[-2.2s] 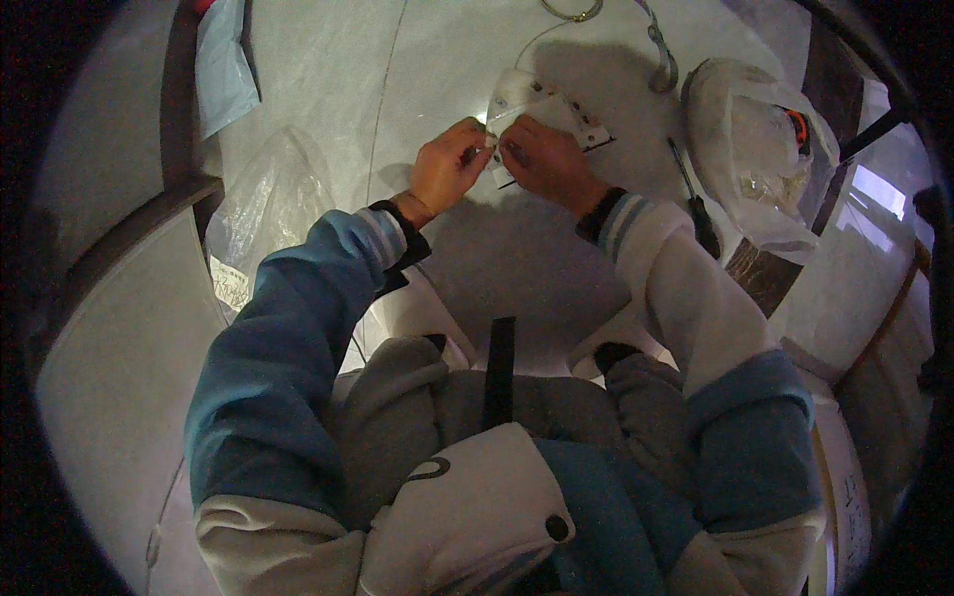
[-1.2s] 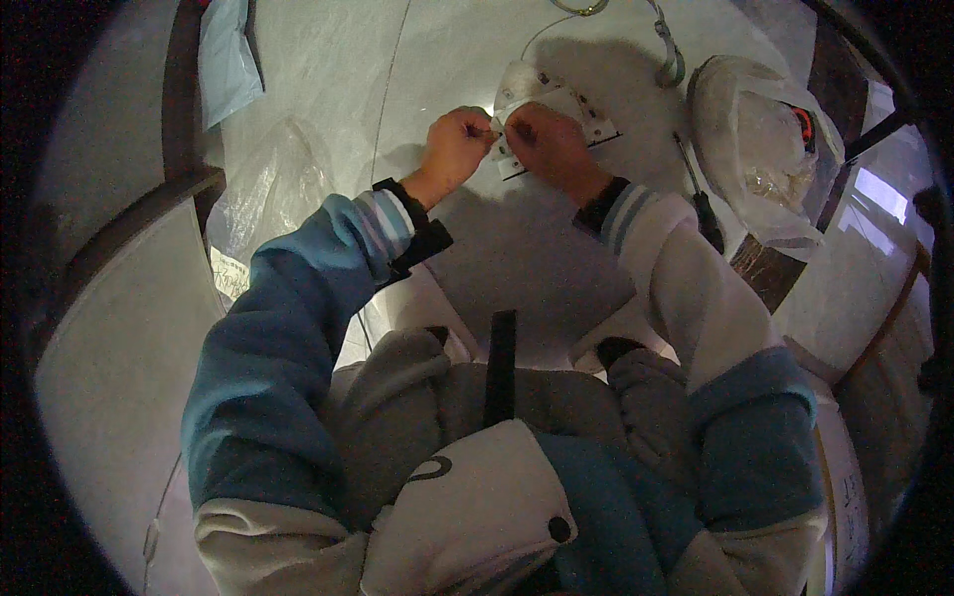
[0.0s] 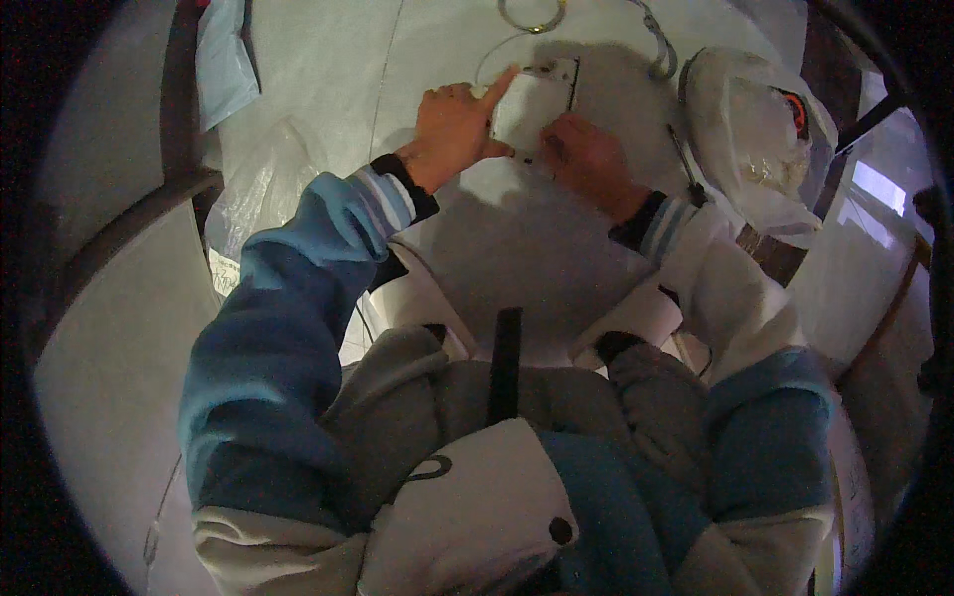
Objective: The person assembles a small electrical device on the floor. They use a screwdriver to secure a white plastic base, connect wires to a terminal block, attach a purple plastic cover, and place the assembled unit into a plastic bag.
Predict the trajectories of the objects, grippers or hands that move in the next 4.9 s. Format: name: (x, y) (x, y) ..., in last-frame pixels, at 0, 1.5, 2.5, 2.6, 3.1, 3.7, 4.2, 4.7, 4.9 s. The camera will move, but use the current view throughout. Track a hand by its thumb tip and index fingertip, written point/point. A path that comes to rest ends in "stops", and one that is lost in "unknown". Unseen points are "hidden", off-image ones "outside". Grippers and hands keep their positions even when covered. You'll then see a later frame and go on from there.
flat purple triangular plate with white underside: (532, 109) (531, 100) (537, 129) (538, 129) (535, 132) (539, 130) (536, 127) (527, 131) (528, 128)
left hand: (498, 150)/(520, 71) (554, 131)/(468, 83) (565, 106)/(526, 82) (563, 106)/(521, 88) (561, 106)/(516, 93) (562, 93)/(516, 89) (549, 91)/(514, 87) stops
right hand: (547, 146)/(551, 138) (572, 119)/(578, 116) (573, 125)/(569, 112) (571, 122)/(569, 110) (562, 107)/(564, 109) (586, 111)/(591, 104) (564, 94)/(566, 90) (547, 97)/(549, 96) (550, 91)/(555, 94)

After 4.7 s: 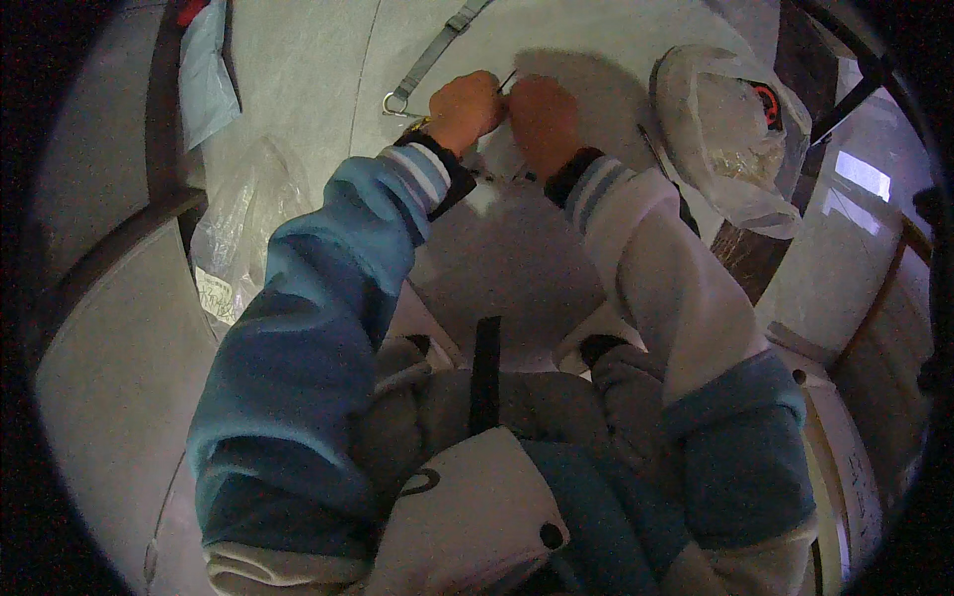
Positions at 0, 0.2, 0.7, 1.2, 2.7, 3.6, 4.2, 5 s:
left hand: (507, 101)/(486, 97) (514, 103)/(486, 100) (488, 117)/(464, 107) (450, 154)/(440, 145) (480, 175)/(482, 166) (512, 202)/(496, 126) (482, 186)/(494, 114) (468, 201)/(489, 137)
right hand: (517, 105)/(519, 104) (519, 99)/(525, 102) (593, 139)/(597, 137) (544, 163)/(551, 157) (492, 194)/(491, 189) (528, 143)/(547, 146) (519, 131)/(532, 163) (591, 101)/(577, 71)

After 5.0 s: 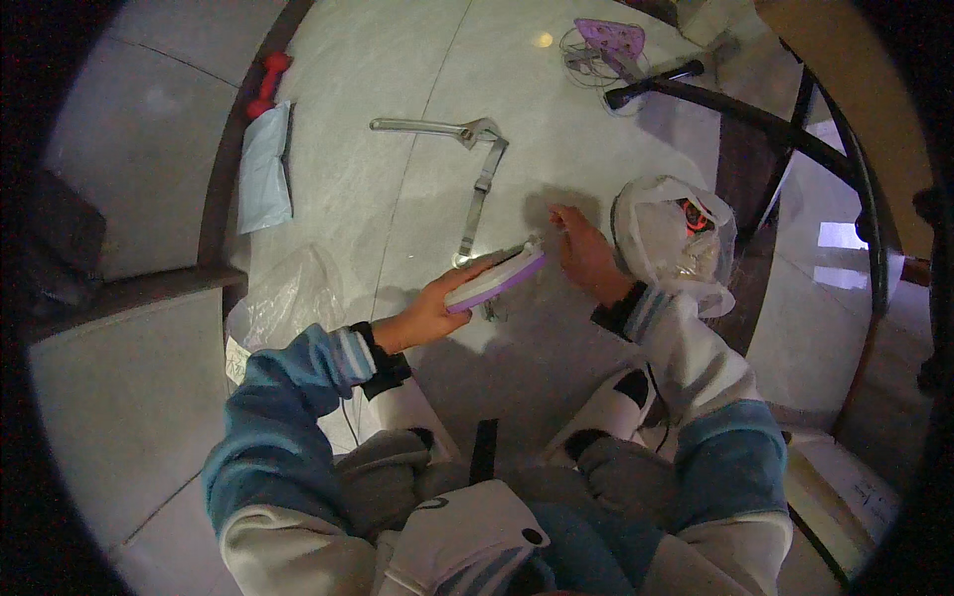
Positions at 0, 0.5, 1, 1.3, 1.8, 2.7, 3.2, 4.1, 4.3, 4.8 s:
flat purple triangular plate with white underside: (495, 277) (457, 229) (465, 281) (471, 289) (465, 281) (415, 319) stops
lilac triangular device with metal dial: hidden hidden hidden hidden hidden (277, 439) (296, 438) (355, 320) (339, 335) (339, 331)
coiled cord with gray strap: (480, 302) (545, 306) (554, 300) (569, 232) (544, 221) (472, 260) stops
left hand: (472, 314)/(488, 267) (439, 286)/(452, 265) (445, 309)/(459, 303) (449, 309)/(467, 302) (453, 287)/(451, 281) (245, 413)/(243, 411) (287, 448)/(285, 456) (312, 319)/(309, 290) (297, 327)/(296, 298) (293, 322)/(295, 296)
right hand: (562, 236)/(552, 214) (545, 365)/(532, 368) (628, 286)/(621, 306) (635, 211)/(632, 233) (593, 205)/(606, 214) (570, 233)/(564, 211) (555, 261)/(548, 238) (420, 267)/(414, 253) (389, 308)/(389, 273) (380, 324)/(386, 255)

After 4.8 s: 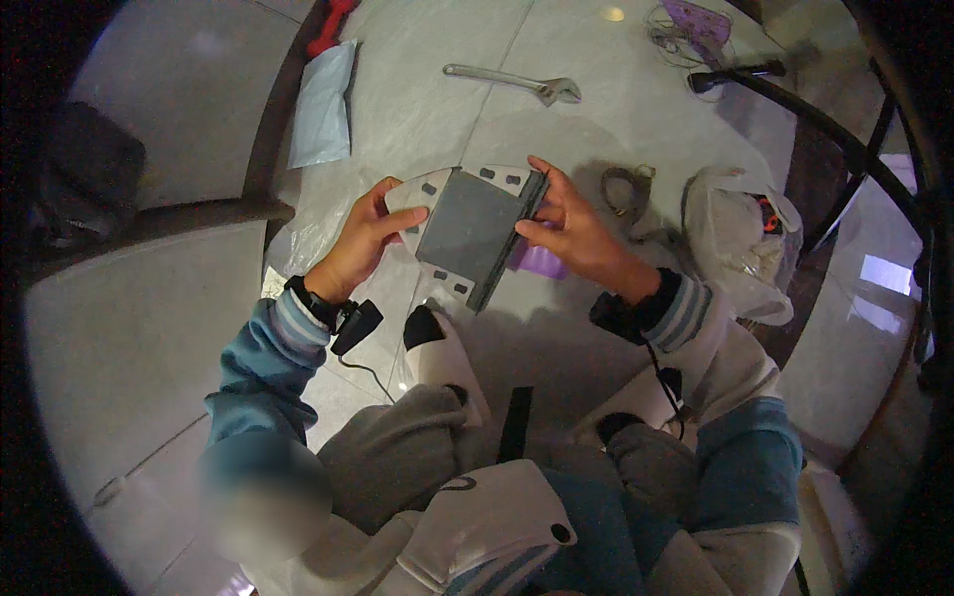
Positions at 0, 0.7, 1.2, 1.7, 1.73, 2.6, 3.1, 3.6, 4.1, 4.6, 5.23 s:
flat purple triangular plate with white underside: (540, 261) (540, 261) (540, 261) (540, 261) (540, 261) (540, 261) hidden hidden hidden (473, 217) (473, 213)
lilac triangular device with metal dial: (468, 228) (476, 210) (484, 247) (465, 255) (467, 255) (492, 263) (505, 239) (502, 235) (497, 236) (521, 242) (512, 246)
left hand: (421, 211)/(419, 189) (430, 230)/(408, 169) (452, 233)/(462, 202) (463, 234)/(464, 234) (466, 236)/(466, 237) (465, 263)/(464, 260) (479, 238)/(476, 222) (477, 231)/(478, 225) (459, 225)/(466, 237) (469, 239)/(479, 247) (472, 245)/(478, 245)
right hand: (519, 224)/(530, 161) (512, 226)/(498, 217) (519, 274)/(501, 282) (482, 302)/(472, 244) (482, 303)/(470, 246) (498, 300)/(494, 262) (505, 271)/(508, 236) (502, 267)/(506, 232) (505, 267)/(508, 228) (518, 268)/(521, 218) (512, 274)/(529, 219)

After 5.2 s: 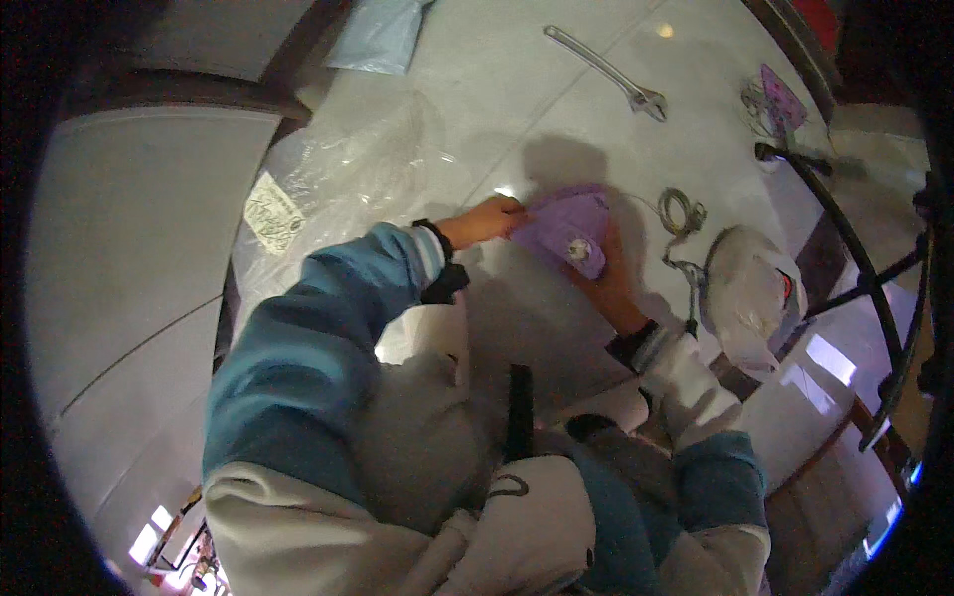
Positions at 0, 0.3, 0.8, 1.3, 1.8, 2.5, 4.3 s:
flat purple triangular plate with white underside: (563, 195) (566, 195) (572, 194) hidden hidden (577, 172) hidden
lilac triangular device with metal dial: (568, 235) (578, 230) (586, 237) (585, 239) (583, 235) (586, 233) (651, 263)
coiled cord with gray strap: (675, 212) (675, 212) (675, 212) (675, 212) (665, 226) (553, 231) (617, 257)
clear plastic bag with handwritten label: (340, 179) (340, 179) (340, 179) (340, 179) (340, 179) (340, 179) (578, 178)
left hand: (533, 222)/(530, 221) (563, 224)/(531, 221) (571, 225)/(538, 214) (555, 223)/(543, 213) (551, 215)/(540, 210) (536, 208)/(540, 188) (591, 338)/(644, 334)
right hand: (570, 266)/(606, 219) (565, 263)/(605, 225) (576, 272)/(610, 231) (607, 268)/(627, 224) (675, 229)/(670, 227) (603, 237)/(611, 200) (617, 272)/(613, 224)

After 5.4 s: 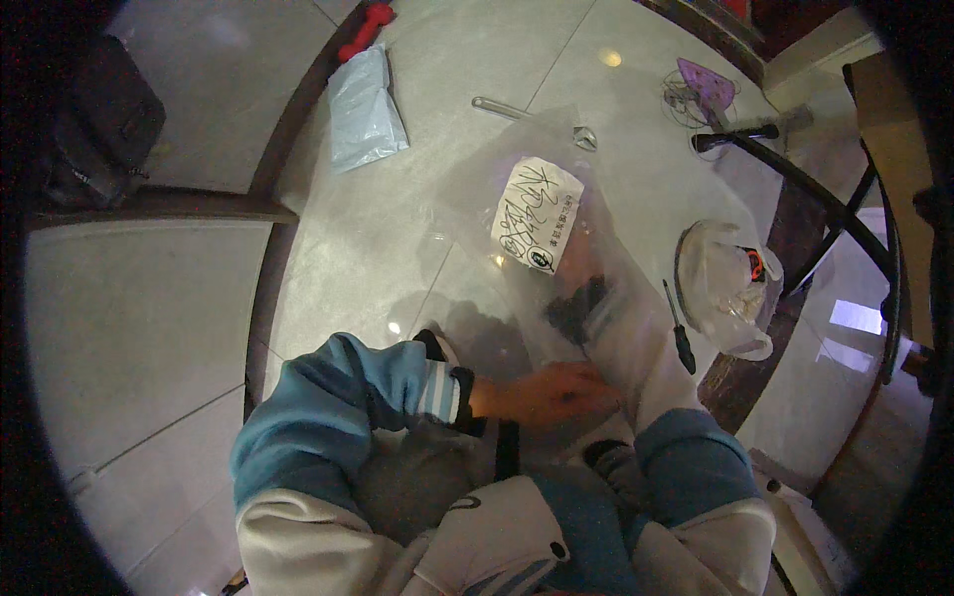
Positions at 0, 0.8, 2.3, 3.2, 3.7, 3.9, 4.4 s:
lilac triangular device with metal dial: (540, 194) (532, 220) (512, 212) (421, 250) (328, 299) (334, 294) (334, 294)
clear plastic bag with handwritten label: (555, 268) (545, 276) (559, 280) (421, 268) (329, 326) (339, 307) (339, 307)
light blue mailer pouch: (365, 112) (365, 112) (365, 112) (365, 112) (365, 112) (365, 112) (504, 177)
left hand: (595, 407)/(621, 397) (502, 303)/(508, 309) (489, 323)/(487, 282) (368, 312)/(374, 301) (270, 331)/(269, 324) (317, 221)/(318, 212) (459, 286)/(472, 250)
right hand: (546, 209)/(552, 191) (531, 247)/(533, 231) (647, 352)/(640, 352) (610, 338)/(604, 343) (613, 337)/(609, 330) (606, 340)/(603, 335) (606, 329)/(603, 313)

